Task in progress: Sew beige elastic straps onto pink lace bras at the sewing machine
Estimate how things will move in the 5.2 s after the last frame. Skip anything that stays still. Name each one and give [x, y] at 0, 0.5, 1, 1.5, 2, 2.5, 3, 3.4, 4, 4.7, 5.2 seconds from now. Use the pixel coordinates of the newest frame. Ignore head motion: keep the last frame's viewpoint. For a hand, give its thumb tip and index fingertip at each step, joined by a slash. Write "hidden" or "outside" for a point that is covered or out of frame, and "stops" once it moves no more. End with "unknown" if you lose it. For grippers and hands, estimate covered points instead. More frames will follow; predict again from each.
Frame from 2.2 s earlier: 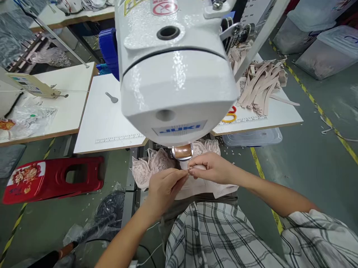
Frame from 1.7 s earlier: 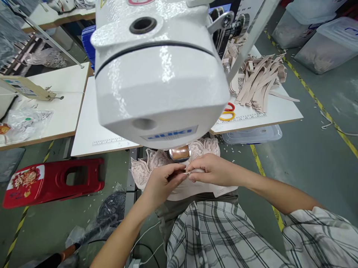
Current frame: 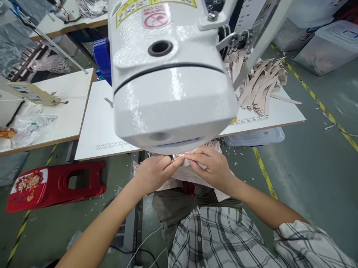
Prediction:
pink lace bra: [190, 175] [200, 174] [223, 180] [229, 179] [207, 166] [204, 164] [177, 206] [173, 196] [190, 197] [201, 189] [197, 194]
red and yellow scissors: [234, 120] [234, 120] [234, 120] [234, 120] [234, 120] [234, 120] [234, 120] [234, 120] [234, 120] [228, 116] [219, 176]
left hand: [166, 163]/[180, 160] [177, 168]/[185, 157] [178, 164]/[184, 155] [179, 165]/[184, 151] [176, 164]/[180, 153] [178, 165]/[176, 165] [141, 191]/[147, 199] [142, 185]/[142, 187] [165, 181]/[170, 185] [174, 178]/[173, 189] [174, 176]/[176, 183]
right hand: [192, 160]/[184, 156] [194, 154]/[185, 145] unknown

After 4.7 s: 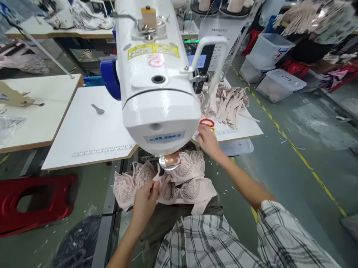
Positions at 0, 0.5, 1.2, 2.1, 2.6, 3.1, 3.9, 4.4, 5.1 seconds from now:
pink lace bra: [185, 191] [181, 195] [169, 196] [163, 193] [181, 191] [189, 187] [188, 171] [189, 169] [189, 168]
red and yellow scissors: [205, 125] [203, 172] [176, 191] [172, 188] [204, 135] [211, 123] stops
left hand: [159, 181]/[158, 194] [159, 178]/[161, 186] [155, 180]/[158, 187] [150, 175]/[153, 183] [149, 177]/[155, 172] [177, 183]/[173, 192] [169, 165]/[168, 159] [169, 162]/[168, 165] [169, 161]/[167, 164]
right hand: [196, 139]/[189, 133] [202, 170]/[198, 163] [183, 191]/[177, 184] [181, 190]/[176, 183] [201, 133]/[202, 130] [180, 205]/[169, 182] [174, 143]/[174, 143] [173, 140]/[173, 142] [172, 139]/[171, 140]

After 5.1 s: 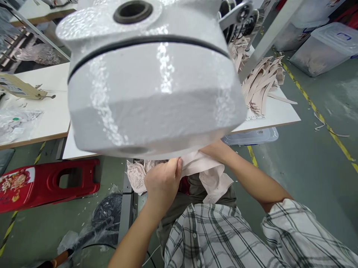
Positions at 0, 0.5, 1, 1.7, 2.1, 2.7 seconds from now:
pink lace bra: [202, 167] [204, 165] [207, 166] [205, 168] [202, 173] [200, 185]
left hand: [179, 160]/[177, 161] [175, 162]/[174, 156] [181, 163]/[179, 157] [177, 163]/[179, 158] [174, 167]/[176, 161] [180, 182]/[180, 171]
right hand: [183, 133]/[181, 133] [182, 134]/[181, 134] [186, 133]/[187, 136] [188, 135]/[188, 137] [191, 143]/[191, 145] [196, 167]/[194, 167]

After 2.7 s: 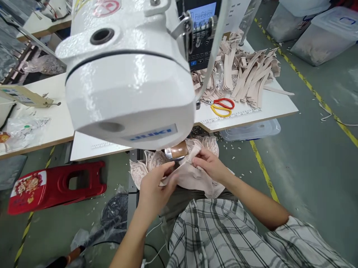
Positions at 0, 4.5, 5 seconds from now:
beige elastic strap: hidden [255, 59] [229, 161]
right hand: [190, 159]/[189, 160] [254, 48]/[248, 56] [237, 128]/[224, 140]

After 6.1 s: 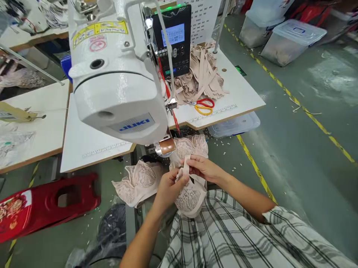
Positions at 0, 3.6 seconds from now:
pink lace bra: [190, 197] [178, 165]
left hand: [189, 175]/[185, 181] [162, 152]/[165, 148]
right hand: [187, 161]/[183, 165] [162, 129]/[166, 129]

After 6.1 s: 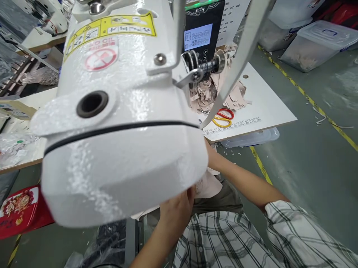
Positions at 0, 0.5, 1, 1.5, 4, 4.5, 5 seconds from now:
pink lace bra: [206, 185] [192, 183] [186, 185] [187, 182] hidden hidden outside
left hand: [191, 180]/[187, 162] [167, 176]/[166, 166] [160, 177]/[162, 173] [157, 180]/[161, 175] unknown
right hand: [179, 144]/[179, 146] [191, 160]/[191, 156] [193, 173]/[193, 165] [197, 185]/[191, 168] unknown

